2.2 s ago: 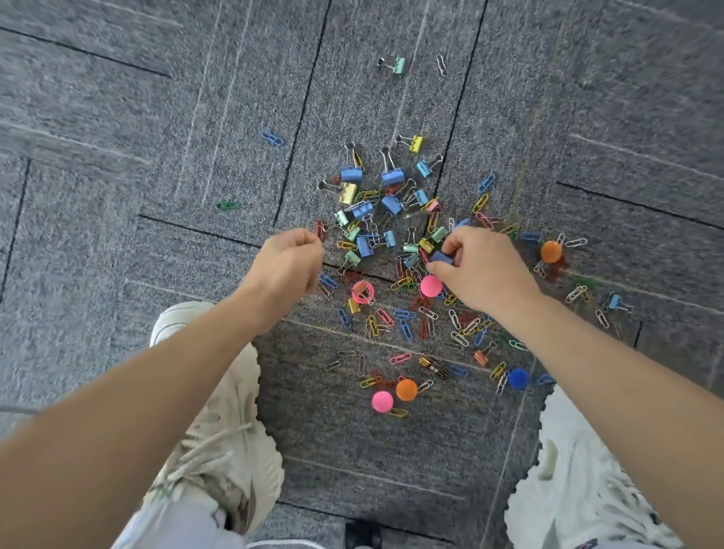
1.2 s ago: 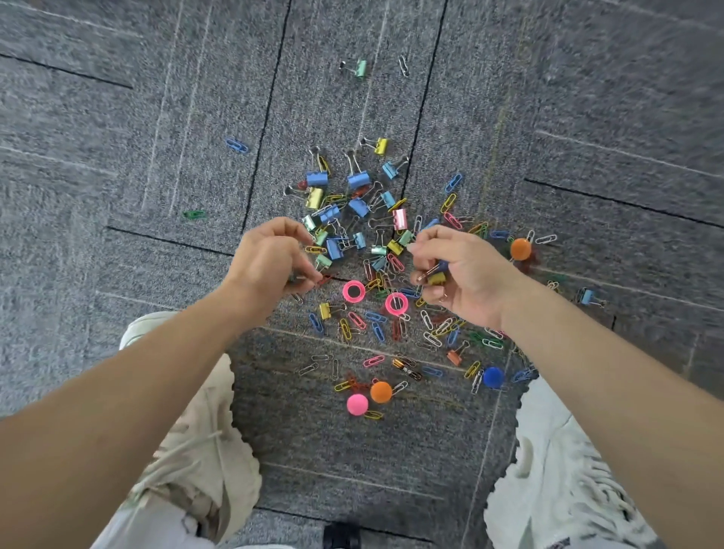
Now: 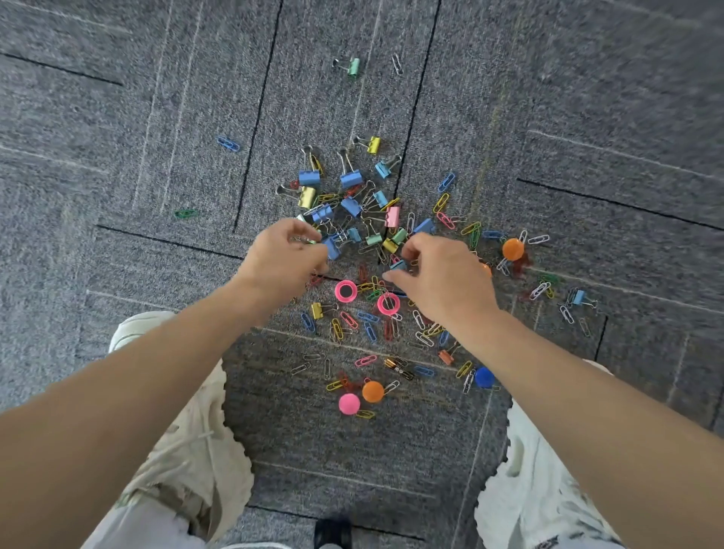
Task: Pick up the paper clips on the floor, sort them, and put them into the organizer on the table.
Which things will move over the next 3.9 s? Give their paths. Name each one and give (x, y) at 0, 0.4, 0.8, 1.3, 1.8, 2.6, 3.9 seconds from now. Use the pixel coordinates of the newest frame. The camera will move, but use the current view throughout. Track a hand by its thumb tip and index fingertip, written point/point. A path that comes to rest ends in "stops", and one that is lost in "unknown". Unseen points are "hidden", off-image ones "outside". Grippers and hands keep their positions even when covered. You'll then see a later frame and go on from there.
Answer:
bunch of green and blue binder clips: hidden (290, 256) (306, 261) (320, 254) (331, 247) (333, 242) (317, 265)
bunch of blue and yellow binder clips: hidden hidden (436, 261) (440, 232) (441, 219) (444, 248) (442, 229)
left hand: (324, 249)/(322, 242) (296, 238)/(303, 243) (338, 232)/(329, 244) (345, 244)/(318, 240) (341, 250)/(330, 254) (342, 259)/(333, 263) (327, 224)/(341, 244)
right hand: (384, 269)/(405, 258) (398, 258)/(409, 266) (437, 212)/(441, 240) (407, 234)/(435, 225) (424, 227)/(441, 234) (444, 229)/(431, 227) (413, 228)/(421, 242)

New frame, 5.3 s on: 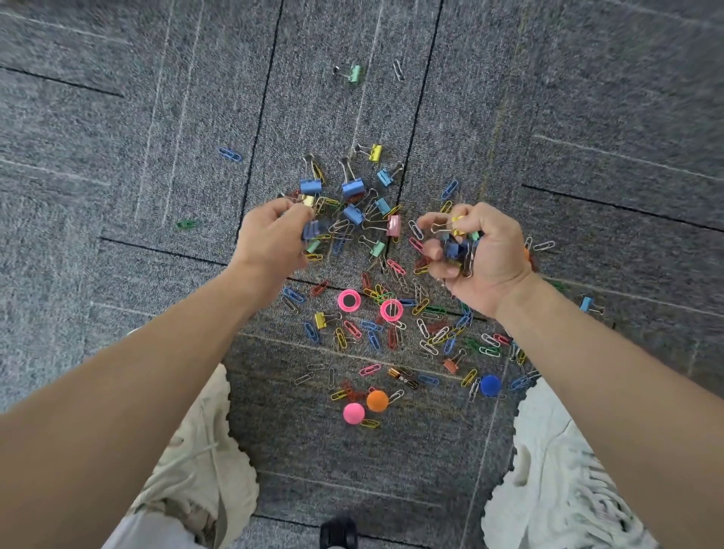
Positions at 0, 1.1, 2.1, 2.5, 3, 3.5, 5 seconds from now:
bunch of green and blue binder clips: (311, 235) (276, 239) (296, 273) (308, 277) (324, 282) (308, 248) hidden
bunch of blue and yellow binder clips: (457, 246) hidden (417, 272) (413, 281) hidden hidden hidden
small yellow binder clip: (320, 320) (320, 320) (320, 320) (320, 319) (350, 289) (358, 252) hidden
left hand: (308, 214)/(305, 223) (322, 237)/(300, 245) (339, 287)/(314, 292) (333, 330)/(326, 310) (372, 298)/(349, 297) (360, 275)/(339, 266) unknown
right hand: (451, 230)/(458, 230) (373, 247)/(392, 234) (393, 224)/(397, 259) (388, 247)/(390, 280) (354, 280)/(370, 291) (365, 240)/(371, 256) unknown

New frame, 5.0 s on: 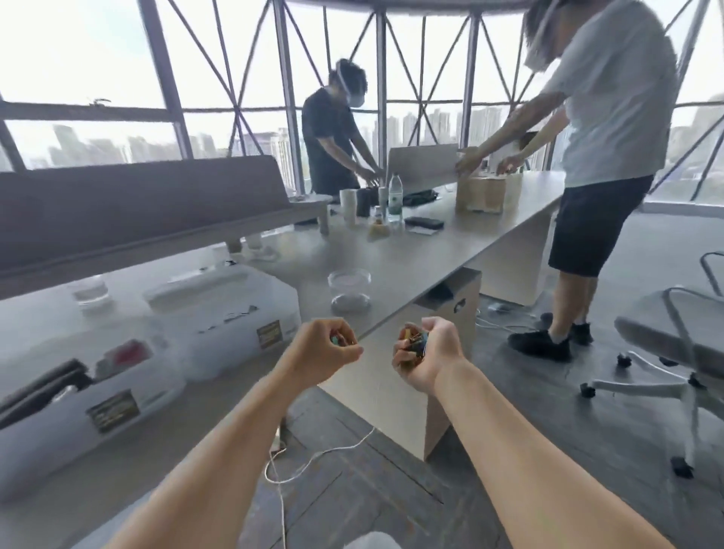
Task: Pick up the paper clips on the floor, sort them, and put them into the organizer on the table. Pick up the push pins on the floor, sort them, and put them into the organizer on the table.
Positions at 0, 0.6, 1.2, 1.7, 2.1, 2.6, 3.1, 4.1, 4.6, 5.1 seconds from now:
bunch of green and blue binder clips: (337, 338) (243, 287) hidden hidden hidden hidden hidden hidden hidden hidden
bunch of blue and yellow binder clips: (415, 343) (278, 270) hidden hidden hidden hidden hidden hidden hidden hidden
left hand: (362, 350)/(354, 351) (263, 297)/(253, 299) (231, 302)/(228, 293) (283, 375)/(283, 378) outside outside outside outside outside outside
right hand: (413, 327)/(408, 330) (283, 258)/(275, 259) (262, 232)/(244, 262) (335, 306)/(338, 336) outside outside outside outside outside outside

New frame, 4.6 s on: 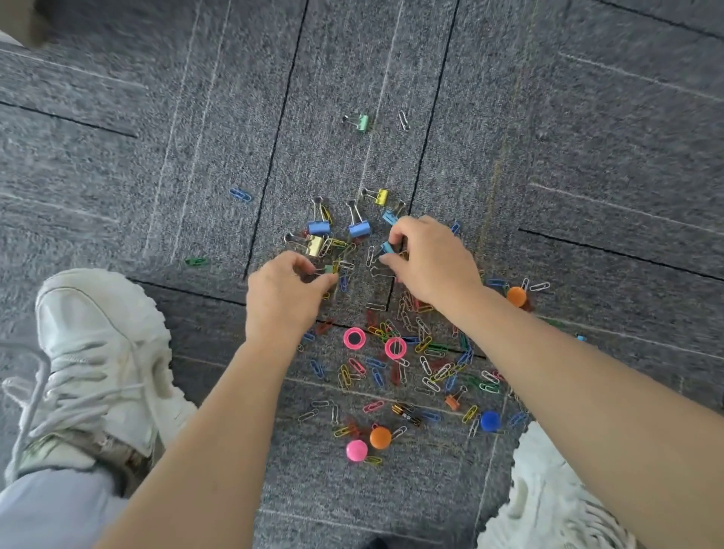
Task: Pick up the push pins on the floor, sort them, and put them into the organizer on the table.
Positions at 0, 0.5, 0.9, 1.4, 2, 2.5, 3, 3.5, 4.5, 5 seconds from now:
left hand: (334, 268)/(313, 269) (342, 263)/(327, 267) (386, 275)/(401, 277) (515, 330)/(502, 335) (544, 355)/(527, 356) (531, 387)/(526, 373) (514, 390)/(493, 374) (499, 378)/(491, 359) (326, 301)/(355, 294) (417, 286)/(395, 305)
right hand: (377, 253)/(391, 243) (385, 248)/(396, 244) (487, 287)/(460, 276) (581, 347)/(606, 355) (579, 339)/(599, 349) (573, 349)/(560, 352) (547, 312)/(538, 340) (549, 309)/(533, 330) (448, 258)/(429, 271) (454, 258)/(439, 267)

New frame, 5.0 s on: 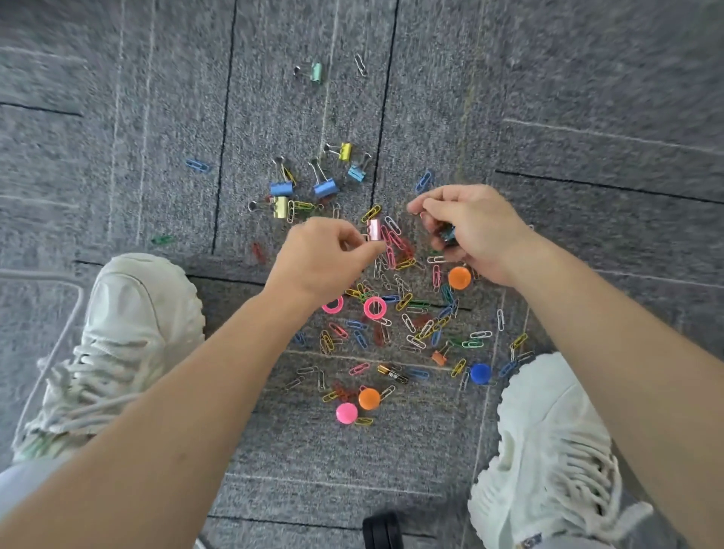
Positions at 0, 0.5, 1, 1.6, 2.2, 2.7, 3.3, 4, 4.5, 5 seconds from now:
large pale yellow binder clip: (281, 207) (281, 207) (281, 207) (277, 205) (273, 202) (264, 211) (242, 192) (274, 212) hidden hidden
pink binder clip: (374, 230) (374, 230) (374, 230) (367, 229) (381, 190) hidden hidden (416, 173) (416, 174) (419, 168)
light blue binder clip: (356, 173) (356, 173) (356, 173) (356, 173) (356, 173) (356, 173) (373, 179) (396, 187) (407, 186) (407, 180)
left hand: (385, 238)/(365, 261) (450, 361)/(427, 347) (360, 295)/(356, 283) (320, 198)/(296, 195) (304, 204)/(269, 197) (285, 213)/(257, 205) (247, 191)/(250, 194) (274, 203)/(301, 178) (279, 149)/(282, 181) (295, 172)/(288, 182)
right hand: (424, 206)/(409, 217) (468, 260)/(462, 293) (437, 248)/(421, 254) (355, 240)/(371, 212) (388, 204)/(368, 187) (358, 170)/(368, 171) (345, 163)/(371, 172) (401, 165)/(378, 146) (401, 158)/(381, 145) (328, 150)/(346, 136)

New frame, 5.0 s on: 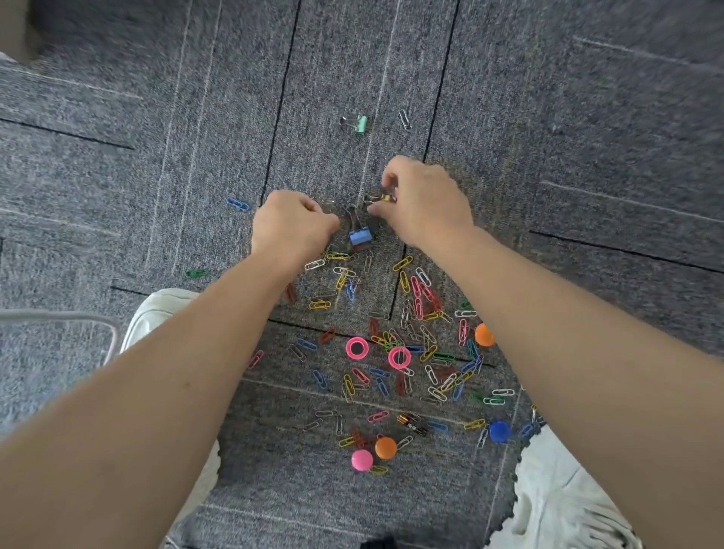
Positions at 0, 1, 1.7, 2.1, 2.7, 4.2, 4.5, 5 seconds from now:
bright yellow binder clip: (387, 197) (437, 204) (447, 204) (455, 205) hidden hidden hidden hidden
large blue binder clip: (360, 237) hidden (293, 205) hidden hidden hidden hidden hidden
left hand: (333, 219)/(327, 230) (376, 218)/(355, 228) (278, 163)/(292, 183) (215, 124)/(230, 199) unknown
right hand: (367, 201)/(385, 187) (445, 187)/(437, 194) (345, 129)/(363, 129) (434, 199)/(418, 192) unknown

